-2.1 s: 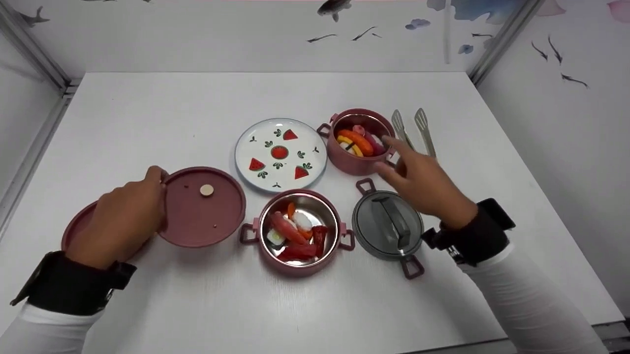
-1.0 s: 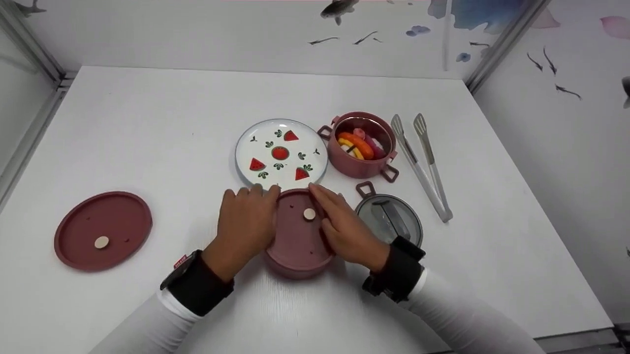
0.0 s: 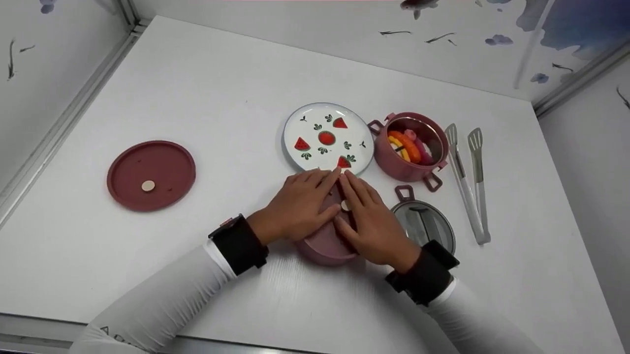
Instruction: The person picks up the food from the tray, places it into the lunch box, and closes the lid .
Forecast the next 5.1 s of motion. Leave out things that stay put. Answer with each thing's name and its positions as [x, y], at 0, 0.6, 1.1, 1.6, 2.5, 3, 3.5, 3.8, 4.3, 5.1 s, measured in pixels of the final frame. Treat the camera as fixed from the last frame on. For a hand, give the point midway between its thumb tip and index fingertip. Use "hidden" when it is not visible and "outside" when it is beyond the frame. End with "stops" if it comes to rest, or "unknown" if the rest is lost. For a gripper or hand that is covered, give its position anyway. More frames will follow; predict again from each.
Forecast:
maroon inner lid with cream valve: [331, 218] [363, 221] stops
maroon inner lid with cream valve: [152, 175] [167, 172] [177, 170] [277, 133] [416, 134] [415, 134] [416, 138] [412, 137] stops
right hand: [341, 197] [342, 197] [344, 201] [369, 171] [446, 129] [446, 132] [446, 133] [432, 123] [421, 126] [421, 125]

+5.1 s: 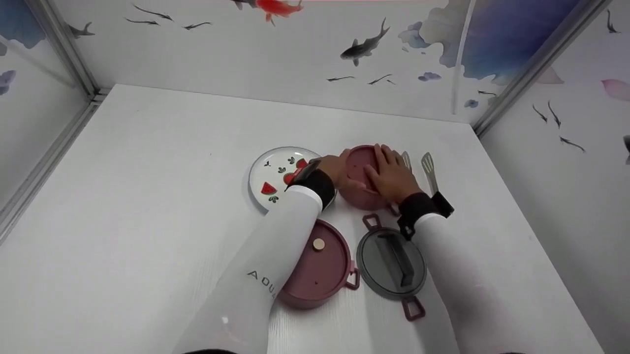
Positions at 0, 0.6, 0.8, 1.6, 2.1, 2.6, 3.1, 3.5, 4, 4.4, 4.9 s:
maroon inner lid with cream valve: [366, 170] [370, 170] [373, 171] [363, 159] [323, 220] [315, 242] [307, 233] stops
pink lunch box tier with handles: [366, 180] [369, 180] [371, 180] [358, 171] [320, 231] [313, 250] [304, 243] [302, 239] stops
left hand: [361, 169] [359, 155] [357, 158] [341, 144] [300, 197] [301, 212] [289, 206] [282, 204] [266, 246] [265, 248] [291, 196]
right hand: [376, 157] [398, 159] [399, 173] [392, 155] [354, 201] [348, 223] [338, 211] [337, 208] [343, 249] [345, 244] [338, 205]

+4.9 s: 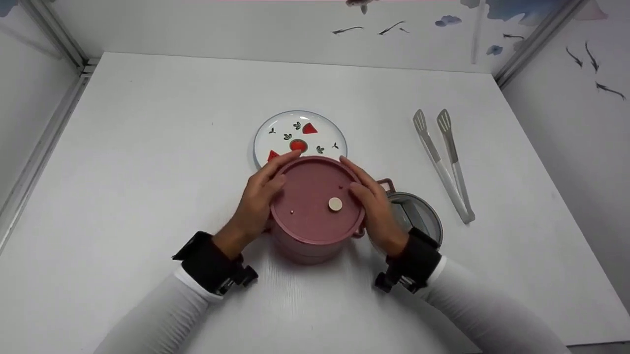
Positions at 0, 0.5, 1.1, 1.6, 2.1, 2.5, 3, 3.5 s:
gray transparent lid with handle and clasps: [409, 225] [409, 225] [409, 225] [409, 203] [348, 175] [310, 196] stops
right hand: [349, 173] [348, 177] [396, 187] [412, 184] [344, 154] [296, 186] stops

